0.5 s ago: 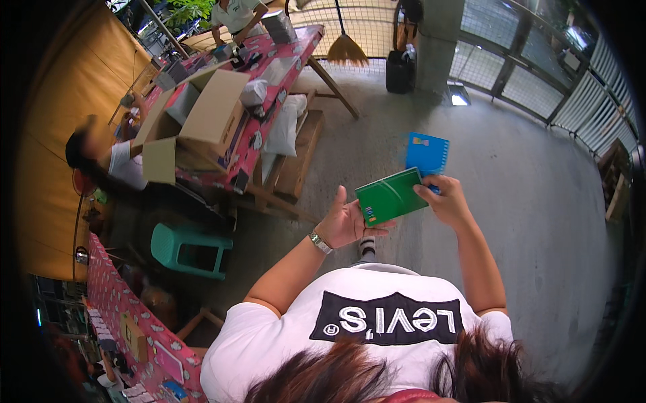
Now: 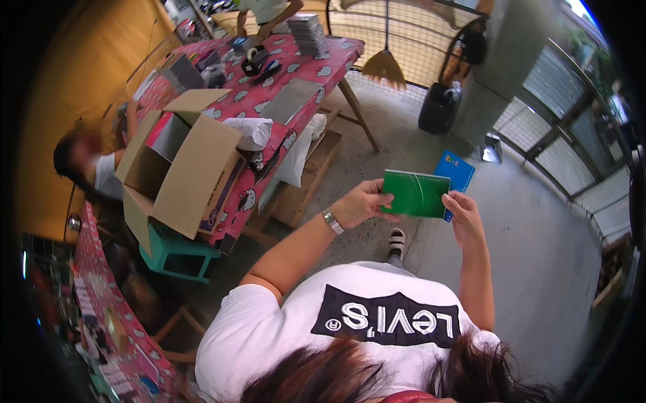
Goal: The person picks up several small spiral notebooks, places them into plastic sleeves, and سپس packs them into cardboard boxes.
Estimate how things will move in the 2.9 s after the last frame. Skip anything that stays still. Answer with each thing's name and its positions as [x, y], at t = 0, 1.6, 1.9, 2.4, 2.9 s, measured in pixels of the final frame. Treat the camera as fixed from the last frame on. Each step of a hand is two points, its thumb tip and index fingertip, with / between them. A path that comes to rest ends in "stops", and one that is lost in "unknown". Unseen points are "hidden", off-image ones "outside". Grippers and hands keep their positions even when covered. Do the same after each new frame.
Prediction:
green spiral notebook: [416, 194] [223, 125] [227, 128] [234, 130] [227, 136]
blue spiral notebook: [452, 181] [273, 61] [286, 66] [290, 71] [297, 69]
left hand: [393, 194]/[403, 187] [225, 130]/[225, 126] [229, 133]/[230, 129] [237, 135]/[237, 133] [230, 139]/[230, 137]
right hand: [446, 194]/[440, 199] [290, 55]/[285, 57] [301, 60]/[296, 61] [304, 64]/[300, 65] [310, 63]/[307, 64]

